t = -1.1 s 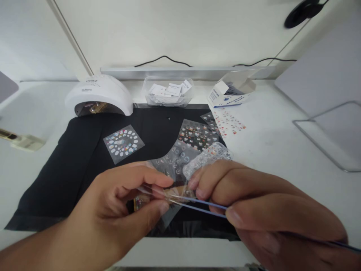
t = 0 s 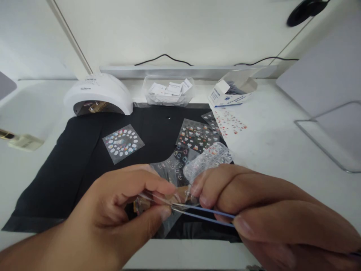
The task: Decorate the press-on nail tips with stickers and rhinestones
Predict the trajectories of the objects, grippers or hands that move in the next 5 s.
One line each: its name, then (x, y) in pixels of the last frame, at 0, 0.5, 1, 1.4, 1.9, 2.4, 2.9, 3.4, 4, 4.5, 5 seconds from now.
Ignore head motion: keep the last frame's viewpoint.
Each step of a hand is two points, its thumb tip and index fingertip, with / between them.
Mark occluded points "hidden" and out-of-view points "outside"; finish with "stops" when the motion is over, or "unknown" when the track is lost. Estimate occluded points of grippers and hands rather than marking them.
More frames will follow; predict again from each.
clear sticker sheet with outline designs: (171, 188) (172, 190) (172, 189) (172, 190) (172, 191) (172, 194) (173, 193) (174, 191) (181, 169) (179, 197) (178, 190)
left hand: (164, 205)/(182, 196) (163, 206)/(183, 200) (162, 205)/(183, 200) (162, 204)/(183, 199) (164, 204)/(186, 200) (162, 208)/(183, 203) (163, 209)/(183, 201) (150, 192)/(152, 178) (162, 187)/(160, 161) (159, 198)/(172, 187) (158, 197)/(176, 184)

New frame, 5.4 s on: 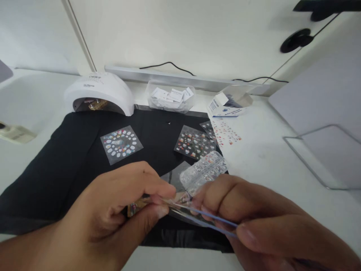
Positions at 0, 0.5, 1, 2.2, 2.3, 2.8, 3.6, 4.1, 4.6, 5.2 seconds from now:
blue tweezers: hidden hidden (261, 241) (271, 245) hidden hidden hidden hidden hidden (262, 234)
clear sticker sheet with outline designs: (179, 197) (178, 205) (178, 209) (173, 199) (173, 203) (174, 201) (176, 201) (177, 202) (179, 207) (180, 210)
left hand: (161, 200)/(178, 199) (164, 207)/(178, 208) (161, 212)/(177, 214) (158, 197)/(171, 174) (158, 199)/(175, 181) (164, 205)/(178, 183) (163, 204)/(177, 199) (165, 207)/(174, 202) (167, 212)/(181, 205) (166, 213)/(178, 209)

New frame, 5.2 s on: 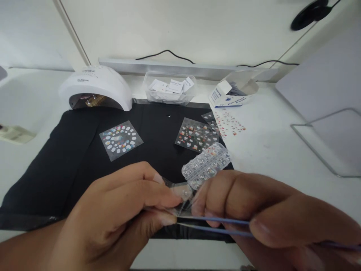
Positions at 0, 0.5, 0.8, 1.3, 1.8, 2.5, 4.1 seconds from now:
clear sticker sheet with outline designs: (180, 205) (181, 206) (182, 209) (182, 211) (184, 219) (179, 216) (172, 211)
left hand: (168, 209)/(179, 204) (168, 213)/(180, 205) (168, 213)/(177, 209) (170, 217)/(179, 209) (172, 223)/(182, 221) (169, 219)/(191, 207) (156, 199)/(181, 203)

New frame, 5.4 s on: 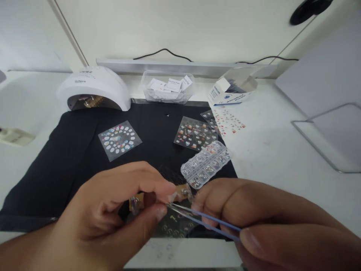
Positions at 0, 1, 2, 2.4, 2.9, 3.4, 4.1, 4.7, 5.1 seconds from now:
clear sticker sheet with outline designs: (169, 212) (169, 212) (170, 213) (170, 213) (173, 214) (171, 208) (171, 212) (177, 220) (177, 221)
left hand: (163, 203)/(181, 203) (160, 202)/(186, 207) (154, 205)/(177, 202) (156, 205)/(180, 206) (165, 212)/(175, 189) (165, 203)/(175, 190) (171, 209)/(182, 209) (170, 221)/(189, 203) (168, 225)/(187, 211)

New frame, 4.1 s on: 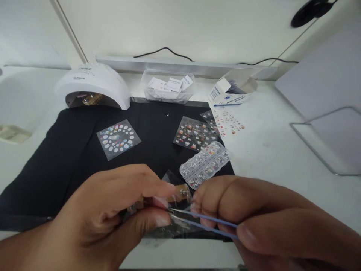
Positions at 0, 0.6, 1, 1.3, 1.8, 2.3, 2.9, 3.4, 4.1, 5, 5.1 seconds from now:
clear sticker sheet with outline designs: (171, 214) (177, 222) (177, 223) (177, 223) (178, 229) (178, 228) (179, 230) (178, 230) (180, 229) (175, 218) (170, 220)
left hand: (170, 210)/(181, 210) (169, 222)/(189, 204) (167, 226)/(187, 213) (170, 224)/(187, 212) (167, 232)/(185, 218) (165, 227)/(185, 217) (172, 232)/(190, 210) (171, 230)/(189, 214) (172, 227)/(191, 216) (168, 214)/(183, 194) (163, 199)/(169, 165)

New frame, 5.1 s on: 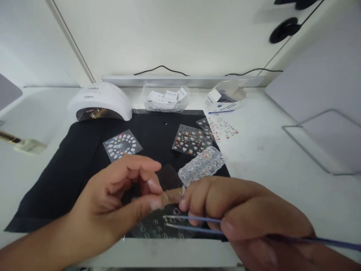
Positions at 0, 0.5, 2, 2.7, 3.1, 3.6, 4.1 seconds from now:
blue tweezers: hidden (293, 201) (250, 187) (250, 204) (258, 225) hidden hidden
clear sticker sheet with outline designs: (162, 205) (159, 161) (165, 189) (167, 209) (164, 219) (166, 216) (161, 209)
left hand: (160, 196)/(162, 166) (146, 181)/(137, 125) (146, 186)/(154, 173) (149, 199)/(156, 195) (157, 209)/(165, 183) (159, 209)/(170, 197) (164, 206)/(167, 201)

